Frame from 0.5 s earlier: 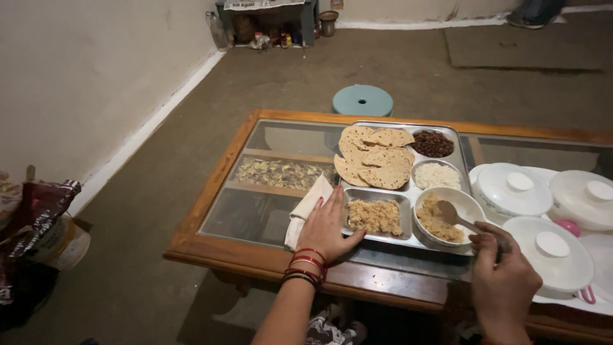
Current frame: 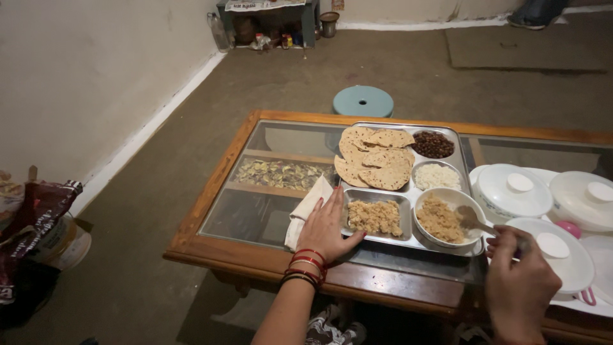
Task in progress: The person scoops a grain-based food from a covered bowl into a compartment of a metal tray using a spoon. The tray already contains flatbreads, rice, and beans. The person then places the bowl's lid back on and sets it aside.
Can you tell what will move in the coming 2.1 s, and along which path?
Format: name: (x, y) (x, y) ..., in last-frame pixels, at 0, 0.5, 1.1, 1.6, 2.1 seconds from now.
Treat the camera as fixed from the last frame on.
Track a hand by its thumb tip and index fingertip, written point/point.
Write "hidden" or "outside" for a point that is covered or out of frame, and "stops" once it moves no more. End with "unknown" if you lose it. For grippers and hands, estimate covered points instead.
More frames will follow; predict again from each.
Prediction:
metal spoon: (489, 229) (492, 234) (503, 239) (427, 220) (390, 212)
right hand: (508, 231)/(501, 229) (519, 231)/(499, 232) (543, 243)/(522, 240) (458, 218)/(441, 217) (394, 221)/(394, 208)

